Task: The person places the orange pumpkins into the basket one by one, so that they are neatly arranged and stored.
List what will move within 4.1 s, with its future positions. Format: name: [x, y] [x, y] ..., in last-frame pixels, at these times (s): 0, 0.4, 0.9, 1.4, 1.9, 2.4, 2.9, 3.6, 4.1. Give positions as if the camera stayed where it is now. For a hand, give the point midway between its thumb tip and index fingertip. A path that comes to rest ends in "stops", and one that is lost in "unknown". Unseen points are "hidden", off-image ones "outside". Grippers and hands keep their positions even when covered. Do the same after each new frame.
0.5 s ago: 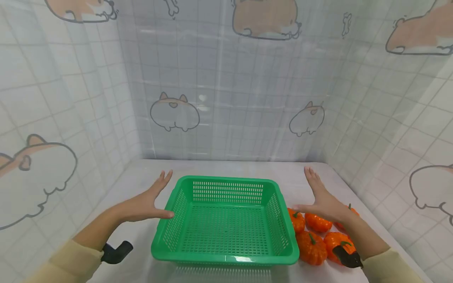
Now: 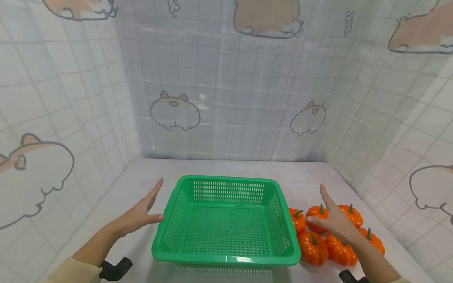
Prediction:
orange pumpkin: [312, 248] [312, 248] [312, 248] [312, 248] [312, 248] [311, 246] [311, 245] [319, 224] [315, 207]
left hand: [157, 197] [156, 202] [157, 207] [160, 210] [163, 212] [166, 216] stops
right hand: [310, 201] [311, 213] [307, 227] [303, 236] [302, 243] [300, 246] [300, 247] [309, 228] [306, 208]

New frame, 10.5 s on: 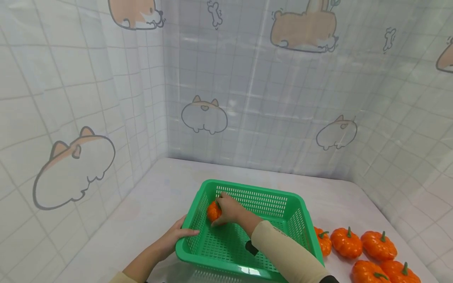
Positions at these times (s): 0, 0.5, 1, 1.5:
right hand: [206, 215] [207, 208] [228, 186] [262, 169]

